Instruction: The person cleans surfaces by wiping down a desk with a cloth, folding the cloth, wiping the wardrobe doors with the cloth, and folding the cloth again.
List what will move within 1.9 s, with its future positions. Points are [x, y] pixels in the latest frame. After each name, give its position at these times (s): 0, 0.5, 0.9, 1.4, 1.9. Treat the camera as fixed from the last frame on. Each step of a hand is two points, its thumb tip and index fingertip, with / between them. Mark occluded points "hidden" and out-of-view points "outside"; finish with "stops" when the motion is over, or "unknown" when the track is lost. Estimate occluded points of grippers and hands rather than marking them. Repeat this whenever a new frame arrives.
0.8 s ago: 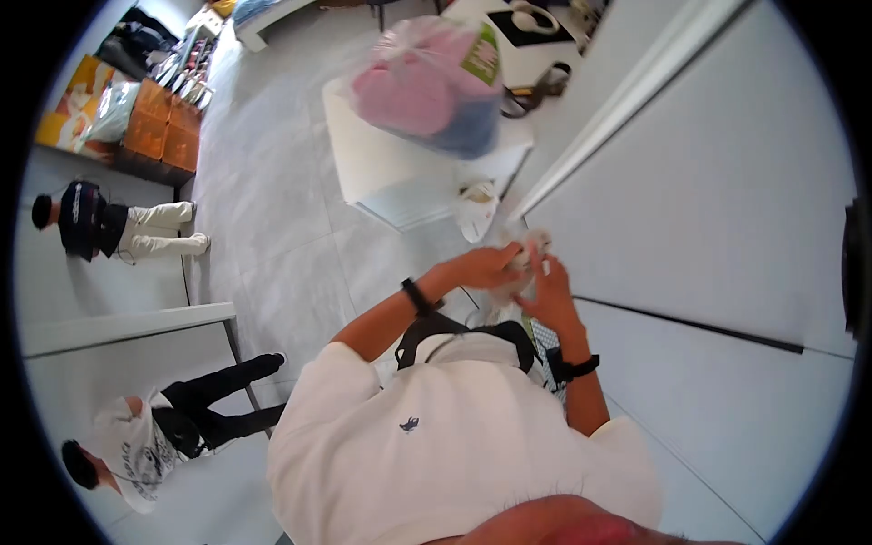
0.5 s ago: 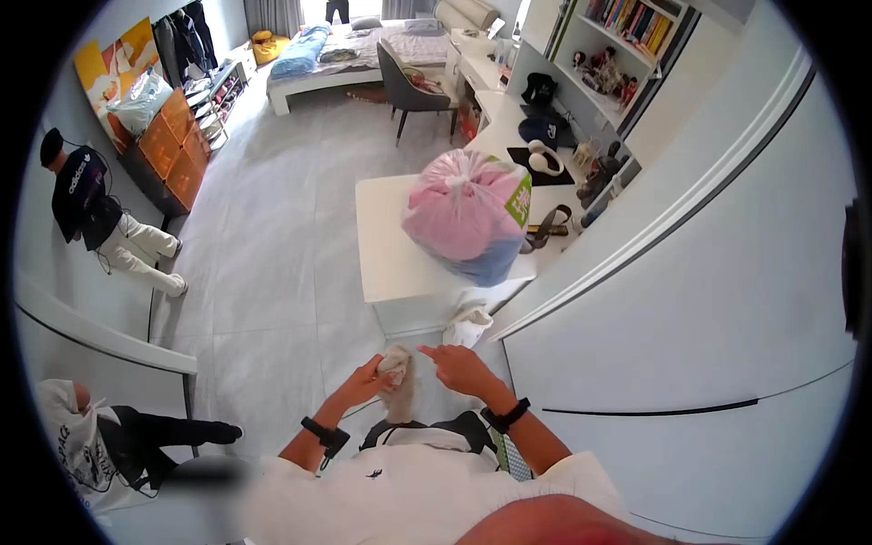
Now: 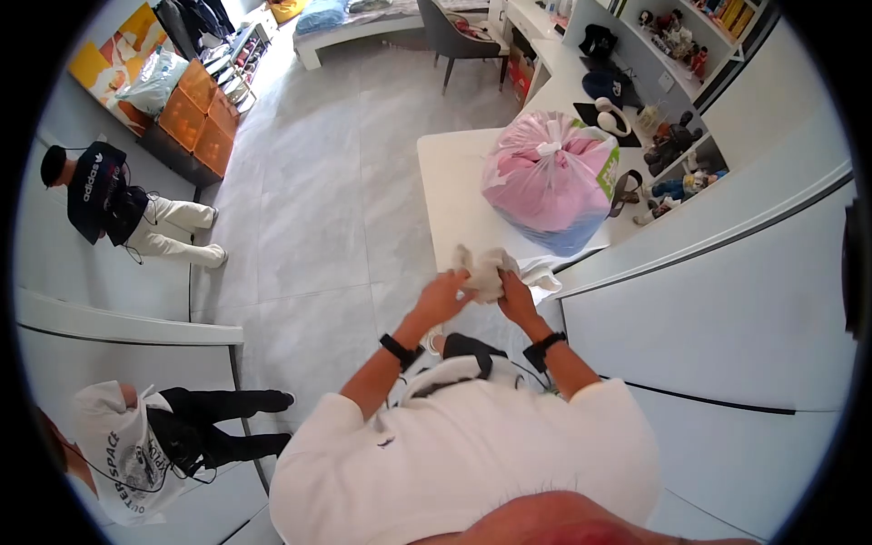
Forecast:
beige cleaning cloth: [484, 272] [441, 216] [478, 227] [460, 186] [435, 145]
left hand: [474, 294]/[466, 275] [429, 254]/[437, 227] [450, 257]/[472, 232] [432, 200]/[447, 188] [395, 157]/[419, 150]
right hand: [500, 292]/[496, 270] [436, 243]/[445, 212] [459, 257]/[466, 236] [445, 193]/[448, 191] [428, 157]/[433, 151]

